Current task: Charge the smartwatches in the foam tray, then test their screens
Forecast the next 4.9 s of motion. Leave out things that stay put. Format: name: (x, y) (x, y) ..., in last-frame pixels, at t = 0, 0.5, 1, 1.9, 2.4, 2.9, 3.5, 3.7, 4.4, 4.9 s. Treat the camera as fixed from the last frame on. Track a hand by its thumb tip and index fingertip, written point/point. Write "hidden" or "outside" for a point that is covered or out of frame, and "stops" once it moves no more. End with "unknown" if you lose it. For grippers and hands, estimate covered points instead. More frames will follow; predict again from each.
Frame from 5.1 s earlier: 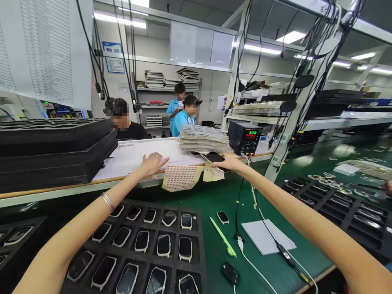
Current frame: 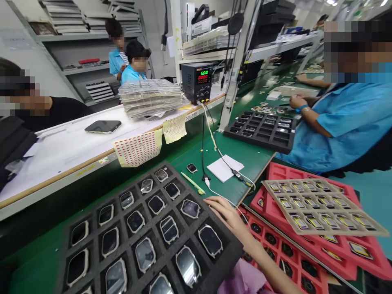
black foam tray of smartwatches: (142, 235) (129, 238) (109, 244) stops
black watch charger with white cable: hidden hidden hidden (175, 199) outside outside outside (11, 275) hidden hidden
silver smartwatch: (80, 232) (78, 232) (76, 232) (76, 232) hidden hidden (47, 250) (54, 247) (60, 246) (61, 246)
silver smartwatch: (106, 214) (106, 210) (106, 205) stops
silver smartwatch: (173, 190) (172, 186) (172, 182) stops

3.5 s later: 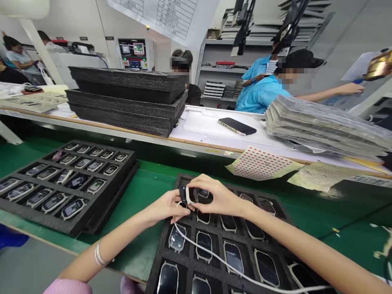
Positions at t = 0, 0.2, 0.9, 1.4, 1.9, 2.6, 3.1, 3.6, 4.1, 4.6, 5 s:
black watch charger with white cable: (183, 195) (187, 198) hidden hidden hidden (197, 203) (199, 205) (197, 206) hidden hidden hidden
silver smartwatch: (190, 195) (193, 198) (194, 203) (194, 204) (193, 204) (186, 182) (188, 189) stops
silver smartwatch: (203, 193) (203, 193) (203, 193) (203, 193) (203, 193) (203, 192) (203, 191) (203, 208) (201, 213) (200, 217) (200, 218)
left hand: (194, 211)/(193, 201) (202, 203)/(199, 200) (203, 203)/(200, 206) (202, 205)/(200, 206) (203, 205)/(201, 206) (206, 219)/(200, 210) (208, 216)/(204, 212) (210, 220)/(206, 212) (209, 216)/(203, 222) stops
right hand: (197, 201)/(188, 188) (197, 205)/(187, 193) (197, 209)/(189, 191) (197, 211)/(191, 190) (197, 211)/(191, 191) (187, 188)/(187, 178) (205, 196)/(204, 190) (209, 212)/(200, 195) (204, 220)/(196, 203) (202, 221)/(198, 203) (202, 225)/(198, 203)

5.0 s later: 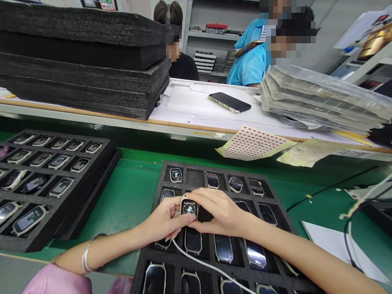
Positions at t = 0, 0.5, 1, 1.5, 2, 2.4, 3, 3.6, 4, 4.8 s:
black watch charger with white cable: hidden (191, 204) (200, 212) (208, 201) (196, 201) hidden hidden (203, 203) (204, 203) hidden
silver smartwatch: (189, 208) (198, 180) (194, 181) stops
silver smartwatch: (213, 180) (216, 183) (219, 187) (221, 183) (204, 200) (199, 202) (200, 204) (217, 180) (215, 184) (215, 184)
silver smartwatch: (236, 185) (236, 185) (236, 185) (236, 185) (236, 185) (236, 185) (236, 185) (239, 186) (240, 187) (201, 202)
left hand: (198, 214)/(193, 214) (203, 226)/(201, 207) (213, 224)/(208, 213) (217, 212)/(214, 211) (217, 220)/(210, 208) (212, 208)/(209, 208) (212, 211)/(208, 212) (217, 224)/(212, 210) (216, 220)/(214, 212) (212, 213)/(212, 209)
right hand: (190, 220)/(186, 196) (194, 194)/(193, 177) (222, 194)/(220, 184) (217, 193)/(219, 182) (207, 209)/(199, 188) (204, 207)/(195, 192) (200, 215)/(198, 195) (217, 190)/(215, 175) (238, 191)/(234, 185) (206, 215)/(196, 198)

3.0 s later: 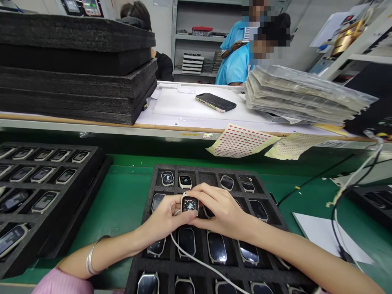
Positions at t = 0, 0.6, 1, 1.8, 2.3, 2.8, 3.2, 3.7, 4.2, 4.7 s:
black watch charger with white cable: hidden (192, 204) (193, 204) hidden hidden hidden (198, 218) (202, 226) hidden hidden
silver smartwatch: (190, 206) (207, 179) (206, 183) stops
silver smartwatch: (227, 183) (229, 184) (230, 185) (190, 204) (190, 210) (195, 212) (231, 186) stops
silver smartwatch: (247, 184) (247, 184) (247, 184) (247, 184) (247, 184) (247, 184) (249, 186) (251, 189) (204, 222) (195, 222)
left hand: (200, 212)/(197, 212) (206, 224)/(202, 210) (205, 221)/(204, 213) (200, 214)/(202, 209) (200, 216)/(197, 218) (204, 225)/(201, 220) (210, 238)/(207, 221) (213, 246)/(208, 235) (213, 248)/(212, 224) (209, 235)/(200, 233)
right hand: (189, 216)/(187, 196) (206, 190)/(204, 175) (228, 189)/(224, 183) (195, 216)/(184, 200) (193, 223)/(185, 200) (195, 227)/(190, 205) (233, 191)/(229, 177) (253, 200)/(247, 188) (208, 237)/(201, 210) (196, 234)/(191, 215)

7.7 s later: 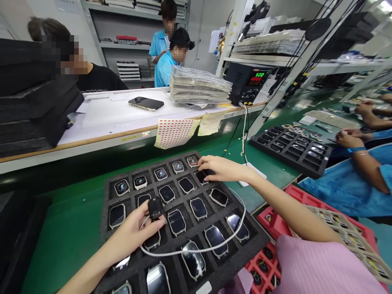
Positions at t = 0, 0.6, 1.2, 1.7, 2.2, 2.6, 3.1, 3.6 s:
black watch charger with white cable: (156, 208) (149, 201) hidden hidden (148, 210) (156, 209) (145, 210) (133, 211)
silver smartwatch: (203, 176) (187, 176) (144, 201) (148, 208) (161, 199) (205, 175) hidden hidden
silver smartwatch: (186, 185) (186, 185) (186, 185) (186, 185) (186, 185) (186, 185) (169, 192) (146, 200)
left hand: (164, 217)/(167, 211) (160, 220)/(161, 203) (149, 205)/(145, 209) (152, 214)/(153, 211) (162, 228)/(159, 207) (167, 231)/(163, 218) (157, 229)/(152, 225) (153, 221)/(152, 211)
right hand: (205, 178)/(199, 173) (187, 187)/(183, 174) (146, 209)/(134, 197) (149, 218)/(140, 202) (161, 208)/(154, 190) (205, 181)/(198, 170) unknown

